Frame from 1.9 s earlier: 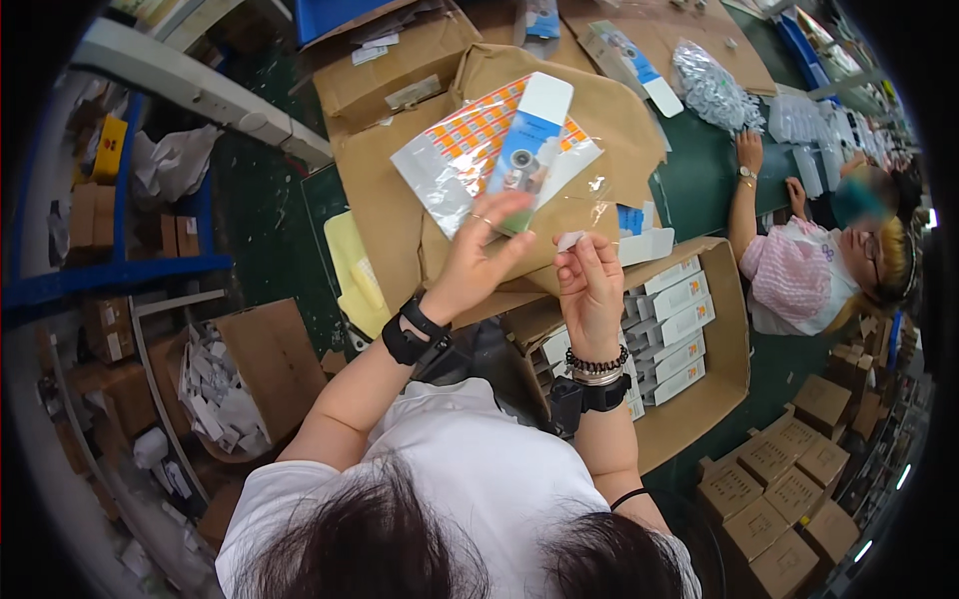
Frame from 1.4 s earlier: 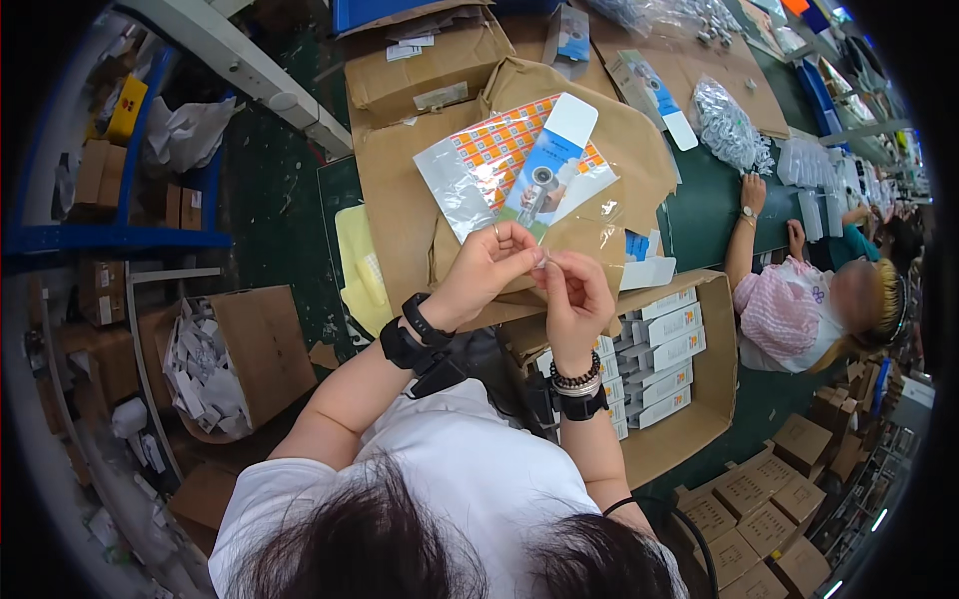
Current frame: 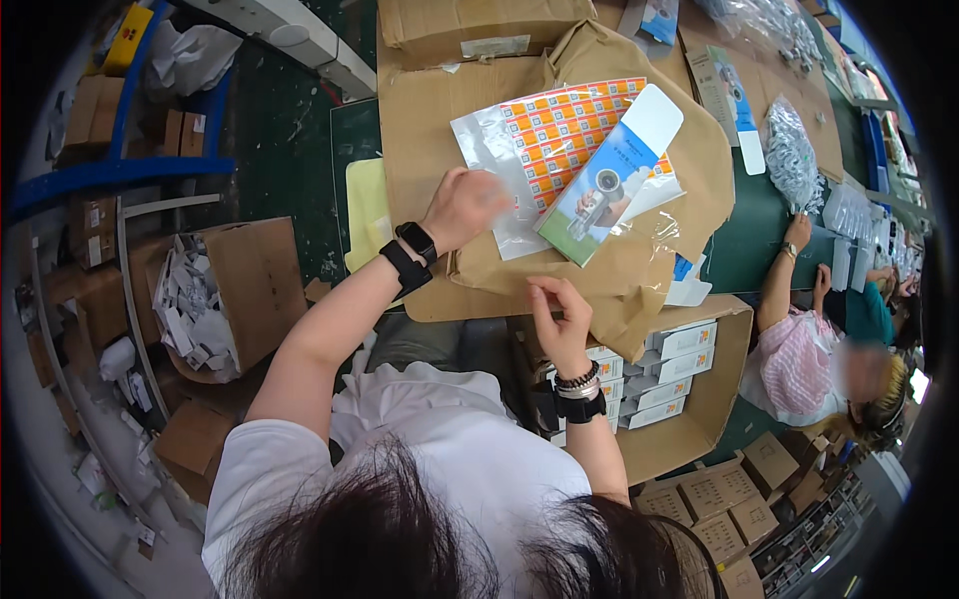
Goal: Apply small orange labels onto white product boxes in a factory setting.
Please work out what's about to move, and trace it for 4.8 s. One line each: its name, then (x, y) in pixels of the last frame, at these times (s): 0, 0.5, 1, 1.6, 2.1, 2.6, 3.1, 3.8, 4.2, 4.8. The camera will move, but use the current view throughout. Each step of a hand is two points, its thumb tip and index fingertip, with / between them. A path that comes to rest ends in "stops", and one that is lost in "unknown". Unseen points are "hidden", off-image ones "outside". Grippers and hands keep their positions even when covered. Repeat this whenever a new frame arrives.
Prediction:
white and blue fan product box: (607, 180) (607, 180) (607, 180) (607, 180) (607, 180) (622, 180) (657, 215) (618, 168) (427, 172) (449, 158)
sheet of orange labels: (557, 157) (557, 157) (561, 157) (566, 156) (560, 158) (568, 161) (557, 175) (556, 180) (556, 180) (575, 163)
small orange QR label: hidden (504, 204) (512, 208) (507, 203) (503, 203) (511, 203) (488, 203) (485, 199) (483, 195) hidden
left hand: (498, 210)/(500, 203) (476, 224)/(485, 205) (500, 201)/(495, 197) (505, 208)/(508, 205) (513, 205)/(512, 198) (521, 212)/(517, 210) (491, 194)/(498, 202) (514, 207)/(476, 153) (409, 198)/(428, 193) (440, 178)/(457, 174)
right hand: (537, 289)/(534, 281) (480, 252)/(500, 211) (495, 255)/(521, 214) (498, 248)/(519, 210) (541, 280)/(562, 244) (569, 217)/(630, 182) (621, 264)/(680, 228) (580, 246)/(633, 190) (556, 261)/(585, 232) (599, 213)/(622, 195)

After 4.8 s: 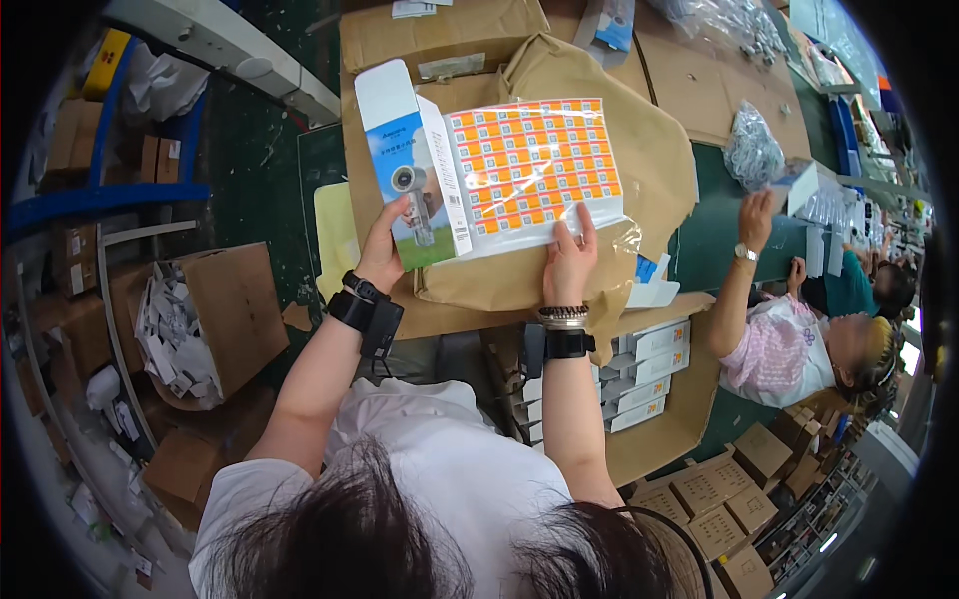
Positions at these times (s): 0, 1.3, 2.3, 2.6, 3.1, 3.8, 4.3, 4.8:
white and blue fan product box: (415, 177) (427, 198) (427, 204) (427, 209) (436, 210) (438, 209) (419, 189) (466, 168)
sheet of orange labels: (527, 175) (549, 174) (549, 186) (551, 189) (547, 190) (551, 185) (529, 184) (529, 184)
small orange QR label: hidden hidden hidden hidden hidden (517, 238) (582, 224) (591, 264)
left hand: (406, 196)/(423, 192) (415, 217)/(440, 208) (421, 230)/(433, 214) (421, 237)/(430, 218) (429, 241)/(436, 222) (438, 247)/(437, 220) (423, 220)/(407, 193) (466, 244)/(414, 178)
right hand: (563, 222)/(586, 202) (527, 250)/(557, 218) (536, 266)/(563, 240) (528, 249)/(551, 222) (528, 249)/(543, 221) (522, 248)/(525, 235) (596, 233)/(596, 229) (596, 271)/(598, 266)

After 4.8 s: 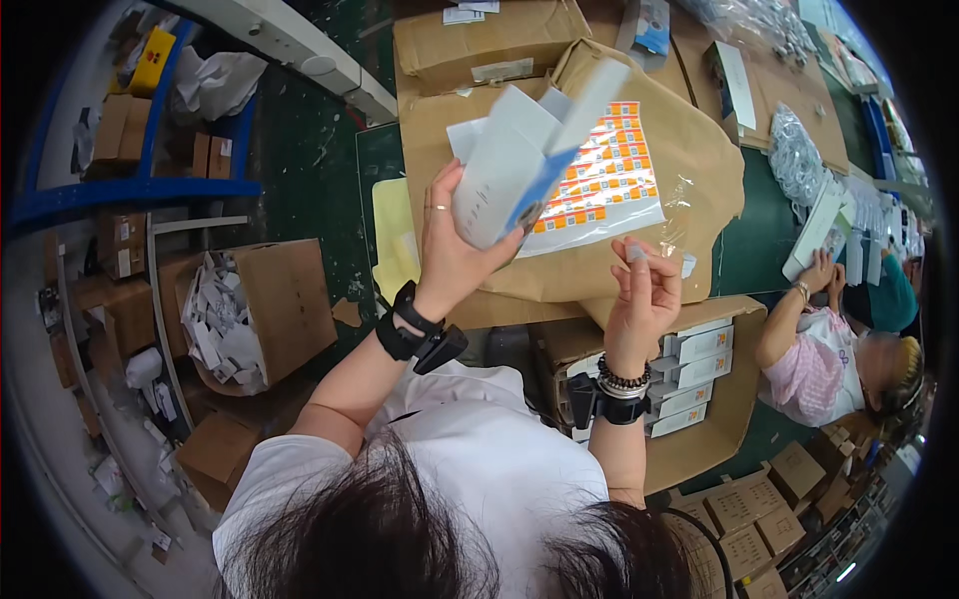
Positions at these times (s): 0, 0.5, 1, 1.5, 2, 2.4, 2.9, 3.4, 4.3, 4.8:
white and blue fan product box: (520, 162) (573, 207) (560, 205) (569, 197) (569, 197) (560, 208) (575, 211) (574, 214) (624, 209) (624, 210)
small orange QR label: (635, 253) (631, 260) (628, 260) (587, 271) (570, 265) (586, 263) (560, 258) (559, 262) (610, 267) (609, 269)
left hand: (520, 232)/(472, 170) (559, 247)/(539, 193) (522, 207)/(536, 207) (559, 261)/(554, 255) (555, 264)/(550, 258) (528, 245)/(518, 208) (542, 249)/(532, 212) (551, 229)/(540, 208) (602, 227)/(579, 182) (599, 227)/(581, 181)
right hand: (641, 260)/(642, 255) (626, 276)/(631, 268) (621, 275)/(628, 265) (583, 282)/(609, 269) (587, 284)/(601, 269) (592, 270)/(595, 272) (570, 263)/(571, 266) (572, 265)/(574, 268) (624, 271)/(629, 275) (623, 271)/(627, 275)

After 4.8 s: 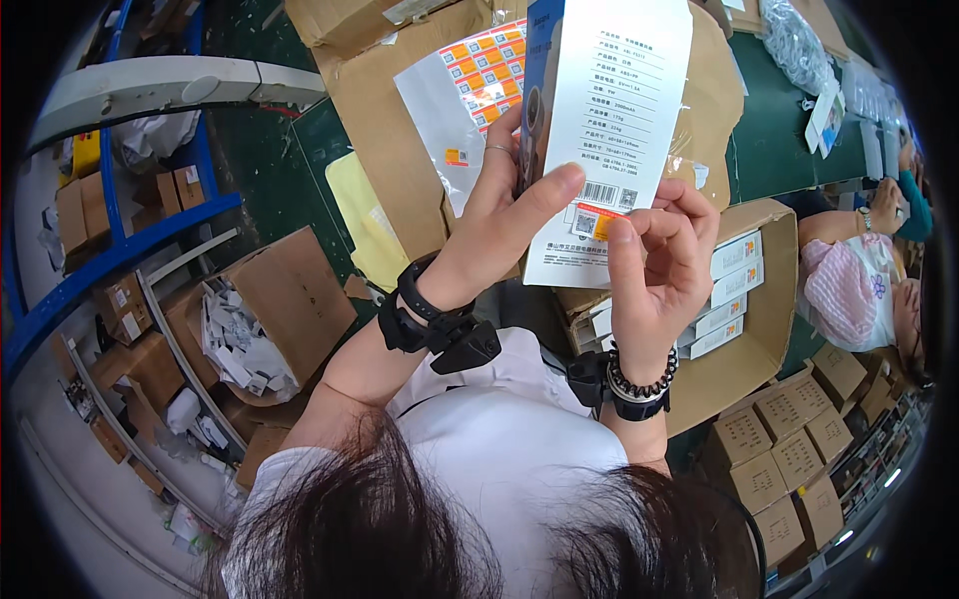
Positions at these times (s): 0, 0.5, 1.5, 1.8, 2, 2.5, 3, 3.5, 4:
white and blue fan product box: (602, 135) (601, 135) (597, 135) (596, 135) (591, 135) (582, 135) (565, 127) stops
small orange QR label: (596, 222) (595, 220) (593, 220) (593, 220) (593, 222) (590, 221) (579, 211) (576, 203) (580, 191)
left hand: (569, 170)/(537, 107) (564, 168)/(536, 109) (574, 173)/(527, 104) (577, 177)/(528, 103) (575, 177)/(521, 100) (571, 179)/(515, 100) (554, 173)/(499, 104) (546, 147)/(520, 107) (574, 182)/(517, 105)

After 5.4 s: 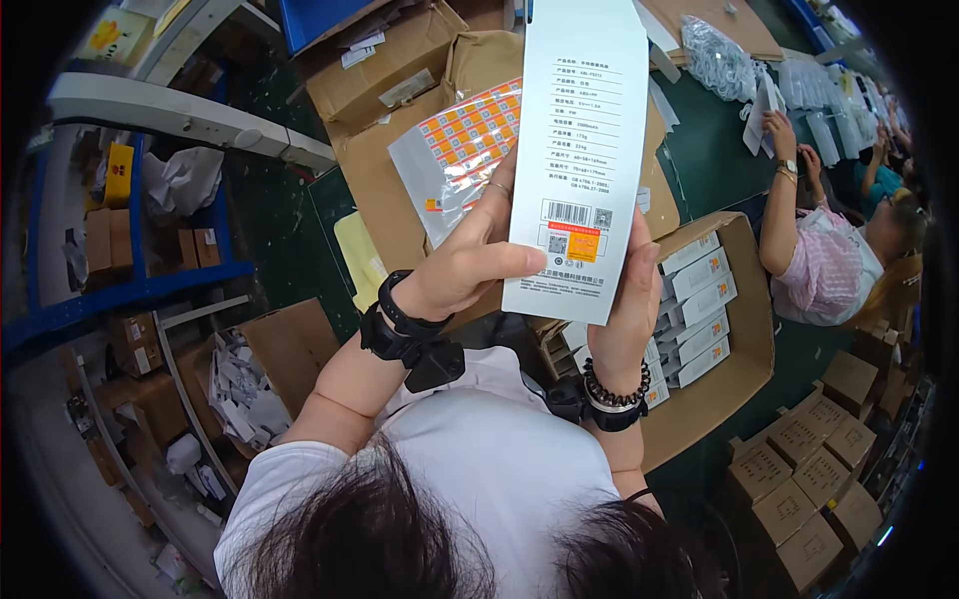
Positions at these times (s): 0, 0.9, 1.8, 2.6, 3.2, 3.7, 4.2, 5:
white and blue fan product box: (578, 157) (635, 197) (702, 288) hidden hidden hidden hidden hidden
sheet of orange labels: (472, 153) (472, 153) (472, 153) (493, 159) (499, 162) (491, 157) (498, 171) (458, 184)
small orange QR label: (572, 243) (613, 271) hidden hidden hidden hidden hidden hidden
small orange QR label: hidden hidden hidden (483, 205) (492, 203) (477, 199) (487, 210) (492, 224)
left hand: (544, 262)/(532, 152) (597, 292)/(573, 164) (553, 302)/(574, 257) (428, 225)/(412, 217) (456, 203)/(454, 197) (449, 199)/(452, 188) (466, 217)/(468, 195) (465, 236)/(458, 186)
right hand: (659, 243)/(617, 189) (674, 279)/(680, 221) (703, 308)/(722, 300) (523, 214)/(515, 194) (505, 223)/(500, 210) (511, 206)/(513, 188) (525, 216)/(544, 193) (511, 218)/(515, 192)

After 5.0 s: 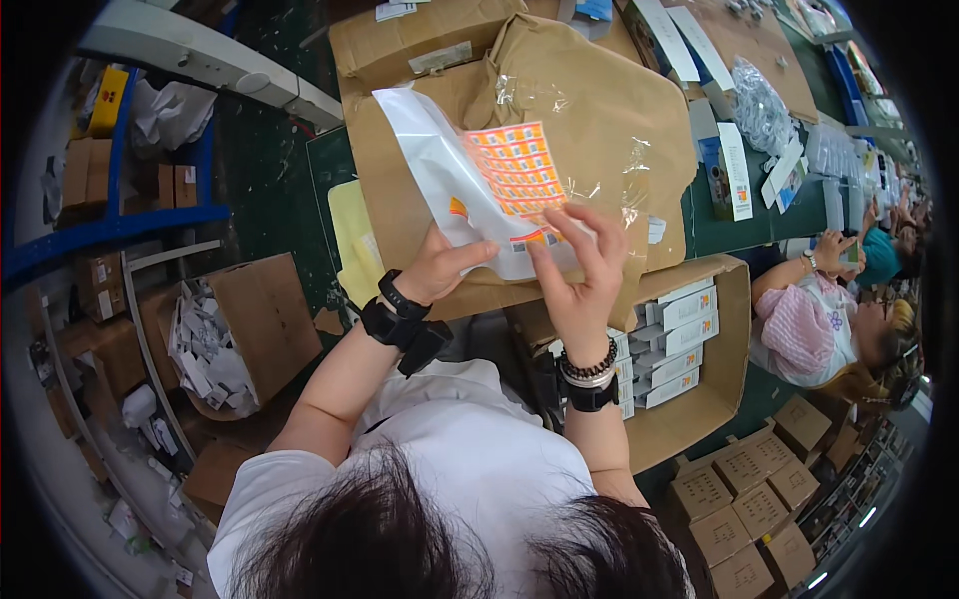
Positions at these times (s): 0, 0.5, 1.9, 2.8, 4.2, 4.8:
sheet of orange labels: (487, 180) (481, 180) (552, 160) stops
small orange QR label: (526, 241) (531, 251) hidden hidden (350, 351) (395, 358)
white and blue fan product box: (659, 40) (659, 40) (649, 44) (646, 151) (400, 79) (429, 91)
left hand: (493, 247)/(492, 186) (489, 259)/(493, 196) (389, 201)/(376, 177) (446, 190)/(428, 119) (222, 235)/(312, 103) (284, 239)/(319, 102)
right hand: (549, 242)/(562, 216) (542, 256)/(552, 239) (672, 89)/(701, 62) (764, 212)/(815, 160) (392, 386)/(376, 383) (436, 354)/(436, 341)

